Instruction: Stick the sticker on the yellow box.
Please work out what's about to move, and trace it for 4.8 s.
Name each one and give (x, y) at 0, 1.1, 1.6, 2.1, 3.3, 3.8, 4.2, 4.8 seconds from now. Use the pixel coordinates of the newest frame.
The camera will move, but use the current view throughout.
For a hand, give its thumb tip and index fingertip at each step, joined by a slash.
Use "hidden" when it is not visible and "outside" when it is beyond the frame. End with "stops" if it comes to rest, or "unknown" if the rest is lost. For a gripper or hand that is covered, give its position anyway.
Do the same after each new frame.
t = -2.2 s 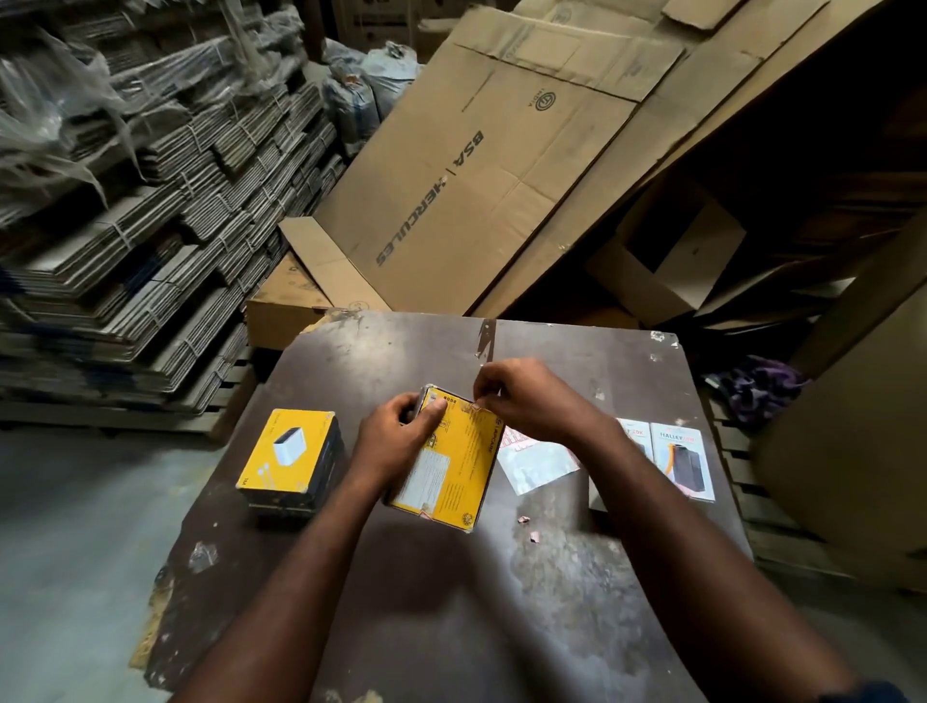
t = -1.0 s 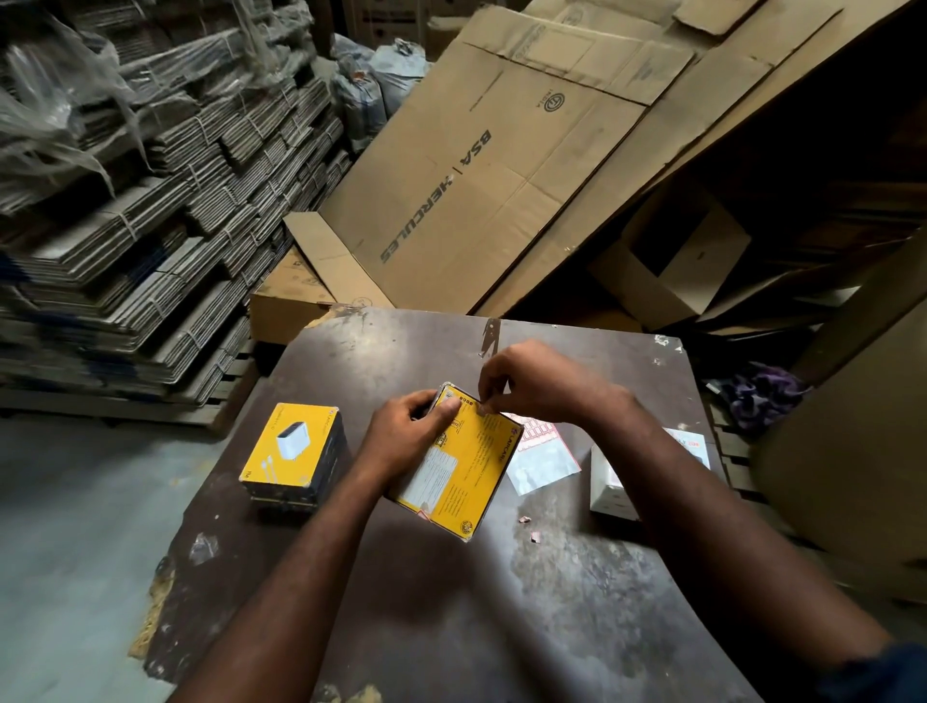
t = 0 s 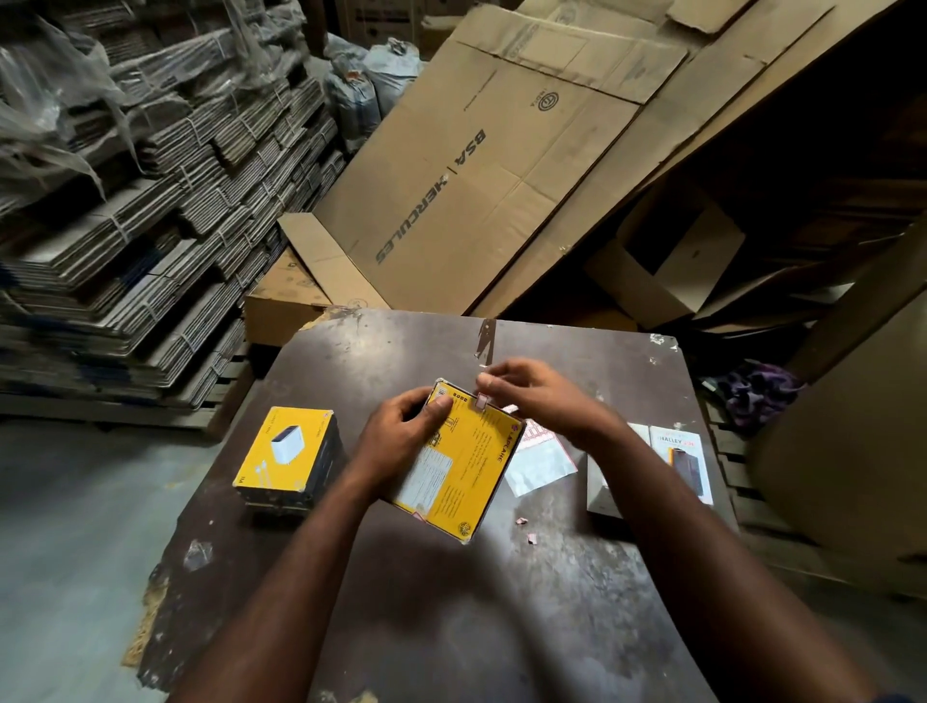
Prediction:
yellow product box: (456, 462) (468, 449) (472, 451) (475, 453) (479, 464) (475, 463) (476, 462) (463, 437)
left hand: (447, 396)/(455, 404) (439, 394)/(444, 403) (440, 397)/(438, 398) (449, 402)/(441, 399) (456, 412)/(449, 405) (451, 411)/(443, 403) (460, 413)/(448, 398) (429, 385)/(428, 395)
right hand: (477, 381)/(477, 384) (477, 382)/(492, 377) (476, 386)/(489, 378) (474, 391)/(492, 382) (481, 385)/(494, 396) (499, 382)/(488, 401) (506, 381)/(493, 400) (471, 423)/(485, 416)

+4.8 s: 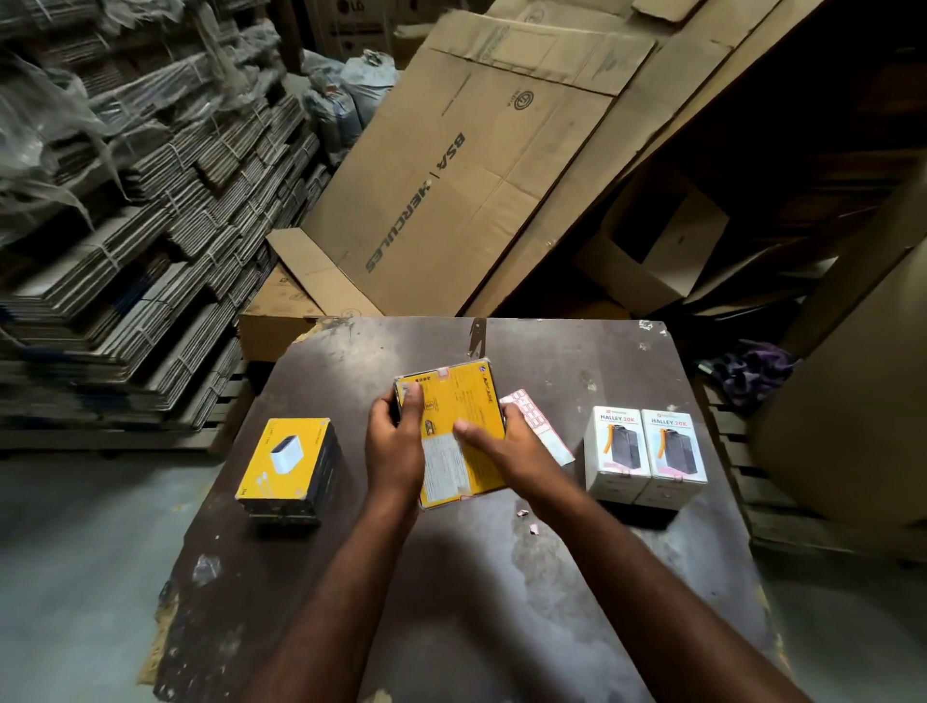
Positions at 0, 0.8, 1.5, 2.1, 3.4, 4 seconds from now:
yellow product box: (453, 432) (453, 416) (468, 423) (466, 422) (467, 427) (463, 415)
left hand: (416, 384)/(417, 394) (435, 416)/(416, 390) (446, 414)/(440, 395) (451, 403)/(444, 395) (449, 411)/(441, 403) (451, 412)/(430, 389)
right hand: (460, 417)/(474, 410) (484, 401)/(479, 382) (471, 449)/(470, 425) (474, 419)/(476, 415) (478, 427)/(481, 422) (514, 399)/(503, 397)

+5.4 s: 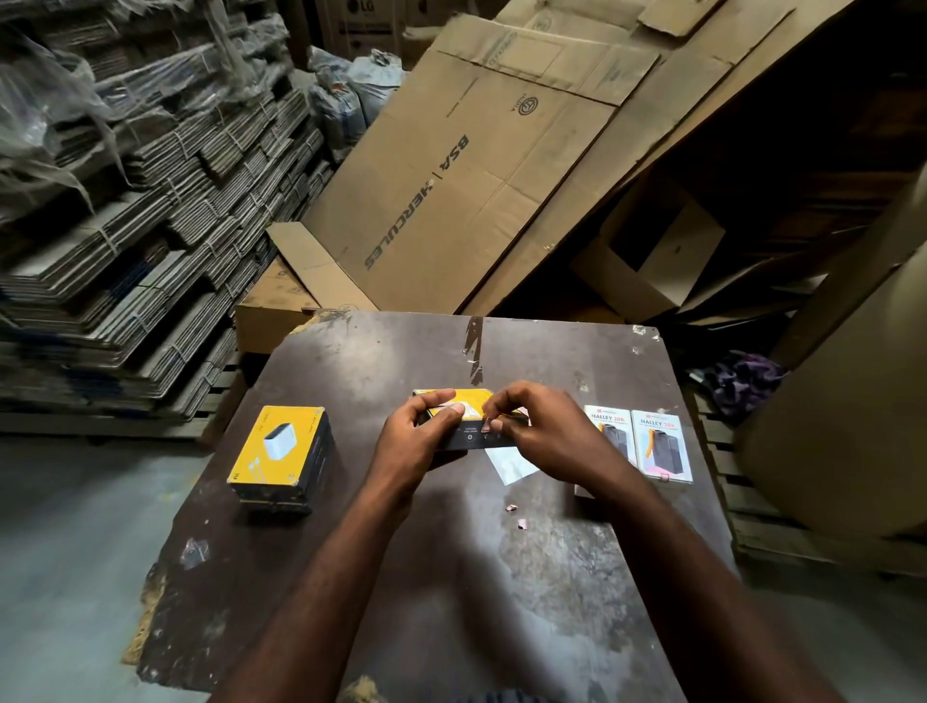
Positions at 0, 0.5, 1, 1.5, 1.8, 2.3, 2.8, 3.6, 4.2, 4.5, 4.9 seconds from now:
yellow product box: (462, 416) (464, 418) (466, 417) (466, 416) (465, 414) (464, 413) (463, 412) (464, 412) (466, 406) (468, 395) (470, 384)
left hand: (457, 406)/(456, 395) (460, 408)/(459, 399) (463, 410)/(461, 403) (463, 410)/(460, 401) (464, 408)/(460, 398) (463, 406)/(459, 397) (461, 406)/(456, 396) (462, 404)/(458, 395) (462, 401)/(457, 388) (465, 401)/(461, 383) (469, 400)/(463, 377)

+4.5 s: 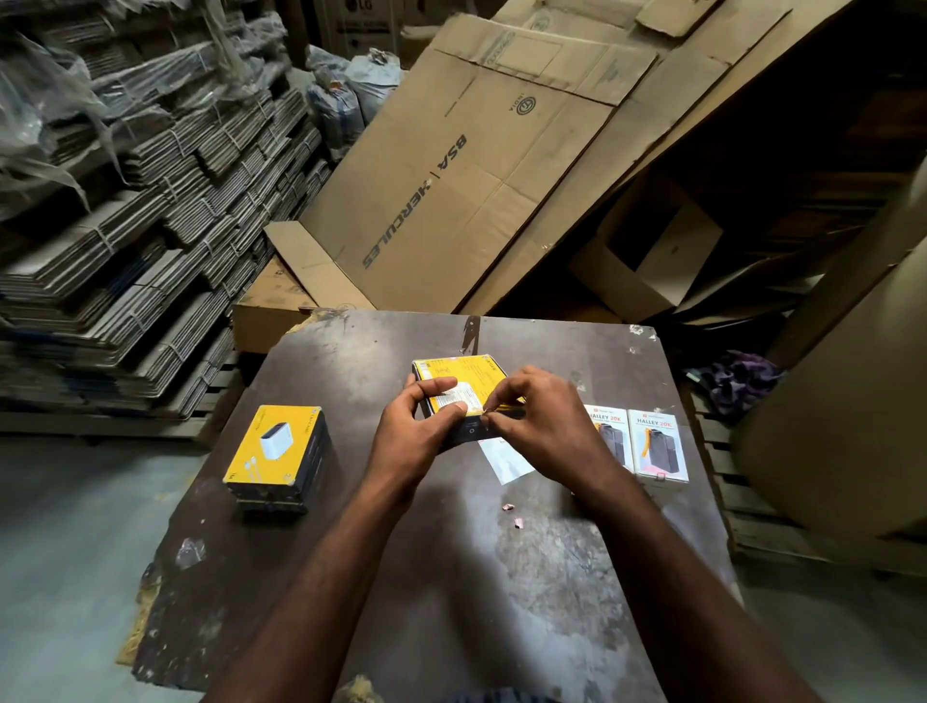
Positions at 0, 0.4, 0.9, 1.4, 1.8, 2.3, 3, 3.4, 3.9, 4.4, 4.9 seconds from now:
yellow product box: (463, 394) (466, 383) (484, 376) (486, 381) (482, 399) (475, 425) (474, 416) (481, 406) (473, 406) (476, 426) (499, 477)
left hand: (461, 401)/(457, 382) (465, 399)/(459, 376) (473, 409)/(470, 369) (471, 404)/(469, 360) (463, 400)/(464, 377) (451, 404)/(462, 405) (472, 407)/(453, 395) (470, 436)/(460, 387) (466, 418)/(460, 394) (477, 423)/(461, 403) (491, 455)/(467, 434)
right hand: (485, 414)/(483, 414) (481, 415)/(483, 409) (488, 428)/(494, 390) (485, 412)/(487, 390) (506, 387)/(500, 395) (476, 415)/(485, 400) (490, 437)/(485, 390) (490, 399)/(504, 376) (507, 405)/(499, 388) (480, 447)/(492, 412) (517, 434)/(532, 423)

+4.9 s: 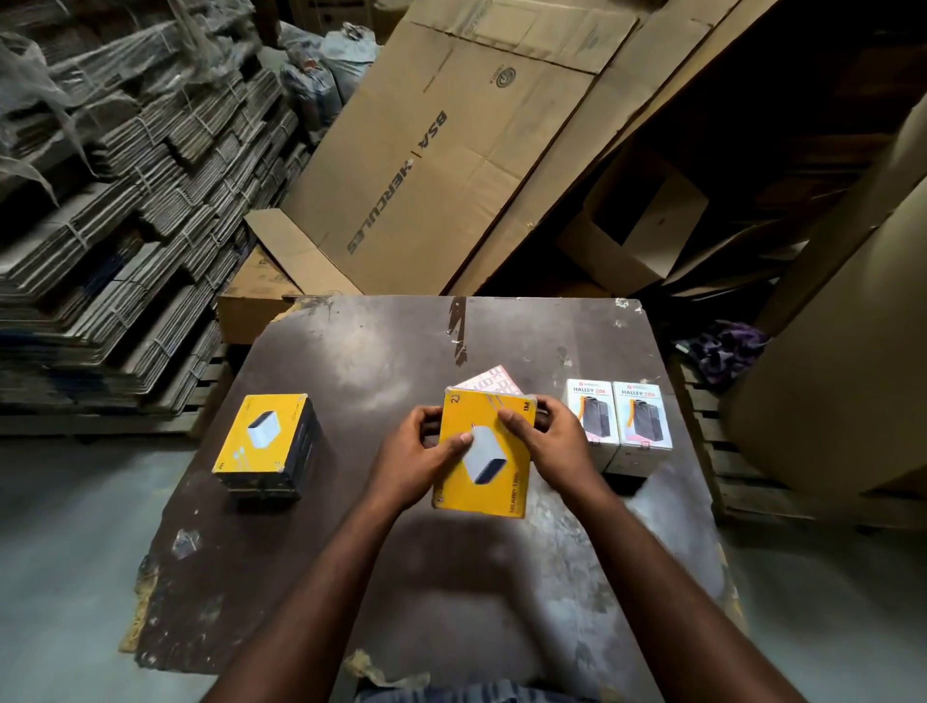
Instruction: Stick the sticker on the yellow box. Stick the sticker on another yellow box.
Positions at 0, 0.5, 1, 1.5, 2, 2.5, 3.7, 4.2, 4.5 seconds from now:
yellow product box: (484, 454) (515, 484) (599, 525) (611, 515) stops
yellow product box: (262, 435) (262, 435) (262, 435) (262, 435) (262, 435) (262, 435) (266, 399) (263, 382) (260, 389)
left hand: (473, 432)/(451, 413) (486, 464)/(474, 458) (566, 531)/(565, 504) (587, 522)/(587, 492) (521, 495)/(505, 458) (268, 444)/(261, 422) (234, 413)/(219, 375) (228, 360)/(221, 337) (233, 359)/(227, 337)
right hand: (500, 410)/(515, 399) (535, 471)/(547, 464) (618, 512)/(624, 514) (630, 514)/(647, 507) (571, 492)/(571, 483) (330, 453)/(333, 447) (275, 416)/(288, 387) (265, 359)/(266, 335) (257, 362)/(262, 348)

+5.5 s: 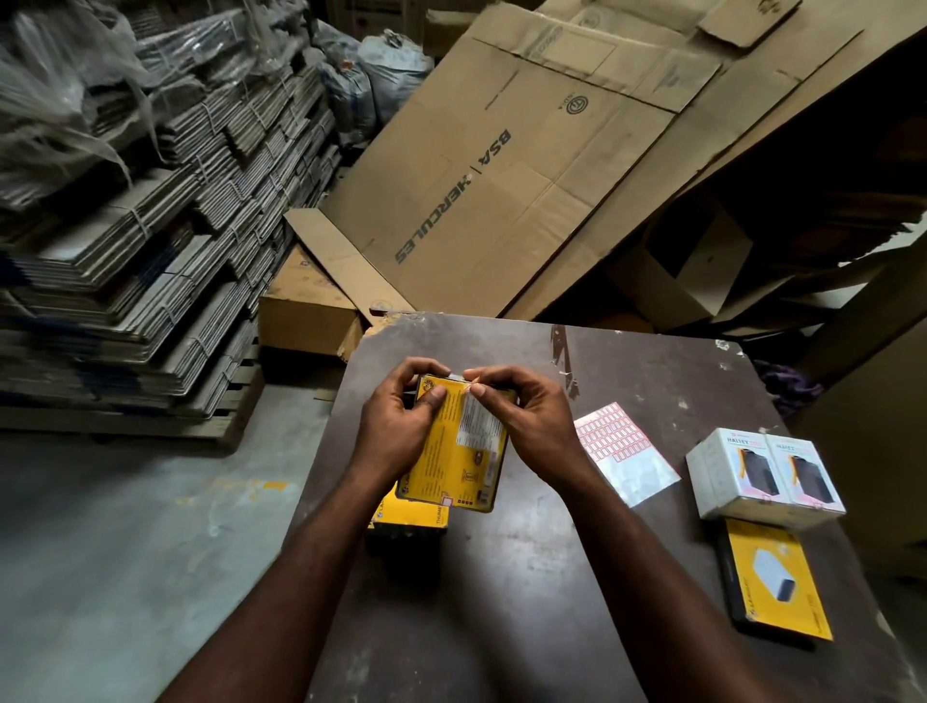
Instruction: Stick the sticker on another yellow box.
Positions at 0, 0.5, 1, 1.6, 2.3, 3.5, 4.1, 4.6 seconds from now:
left hand: (439, 383)/(443, 373) (434, 384)/(434, 373) (436, 384)/(442, 376) (440, 383)/(445, 378) (440, 383)/(445, 376) (443, 382)/(443, 371) (460, 402)/(461, 390) (457, 398)/(461, 388)
right hand: (479, 386)/(473, 378) (465, 375)/(463, 378) (469, 389)/(466, 381) (472, 383)/(473, 381) (471, 379)/(473, 378) (469, 378)/(486, 356) (494, 372)/(486, 389) (500, 366)/(494, 391)

